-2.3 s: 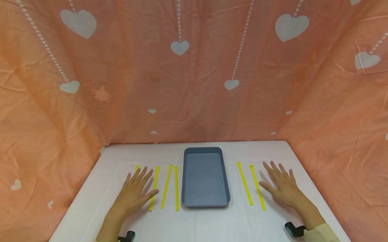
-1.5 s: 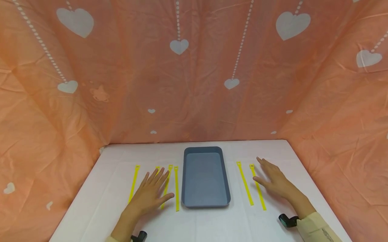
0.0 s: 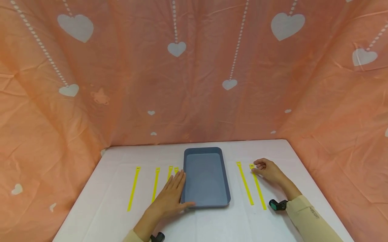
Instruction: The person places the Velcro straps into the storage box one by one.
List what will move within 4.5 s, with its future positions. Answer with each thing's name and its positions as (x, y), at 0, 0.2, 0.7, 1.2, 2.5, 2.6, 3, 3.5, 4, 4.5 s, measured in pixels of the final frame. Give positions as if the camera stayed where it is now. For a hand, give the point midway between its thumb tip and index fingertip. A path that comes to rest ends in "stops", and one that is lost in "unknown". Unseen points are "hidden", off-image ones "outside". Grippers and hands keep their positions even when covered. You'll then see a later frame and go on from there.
yellow Velcro strap: (258, 187) (258, 187) (258, 187) (258, 187) (258, 186) (258, 186) (258, 184) (258, 181) (255, 178) (248, 175)
right hand: (251, 168) (251, 169) (251, 169) (250, 170) (252, 167) (252, 167) (252, 163) (251, 160) (248, 157) (242, 154)

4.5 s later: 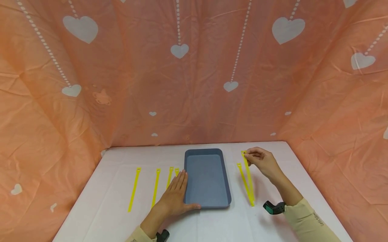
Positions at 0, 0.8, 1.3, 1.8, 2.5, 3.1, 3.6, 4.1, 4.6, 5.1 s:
yellow Velcro strap: (249, 175) (231, 173) (221, 174) (212, 175) (202, 176) (197, 177) (194, 179) (192, 180) stops
right hand: (242, 155) (228, 152) (219, 152) (211, 154) (199, 157) (194, 157) (192, 159) (190, 161) (189, 163) (190, 165)

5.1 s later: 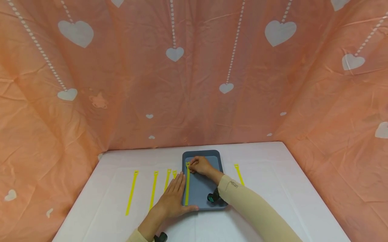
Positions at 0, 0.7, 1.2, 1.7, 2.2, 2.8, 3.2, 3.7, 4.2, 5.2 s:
right hand: (187, 167) (186, 167) (187, 166) (188, 166) (192, 166) (205, 161) (212, 160) (221, 161) (229, 163) (237, 164)

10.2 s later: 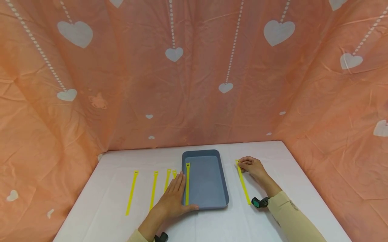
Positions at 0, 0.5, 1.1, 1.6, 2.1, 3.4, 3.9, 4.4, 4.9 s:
yellow Velcro strap: (243, 182) (240, 181) (237, 178) (234, 173) (231, 172) (217, 170) (208, 176) (202, 179) (200, 179)
right hand: (236, 163) (233, 161) (230, 157) (229, 153) (226, 152) (214, 151) (206, 156) (200, 159) (198, 159)

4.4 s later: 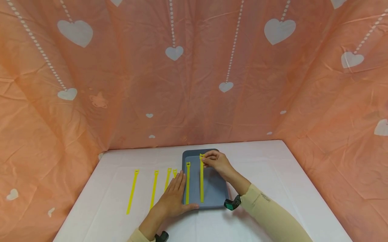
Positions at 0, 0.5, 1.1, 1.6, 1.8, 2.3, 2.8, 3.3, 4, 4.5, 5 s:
yellow Velcro strap: (202, 178) (200, 179) (198, 180) (197, 180) (196, 181) stops
right hand: (200, 159) (198, 159) (195, 160) (194, 162) (194, 162) (193, 163) (192, 165) stops

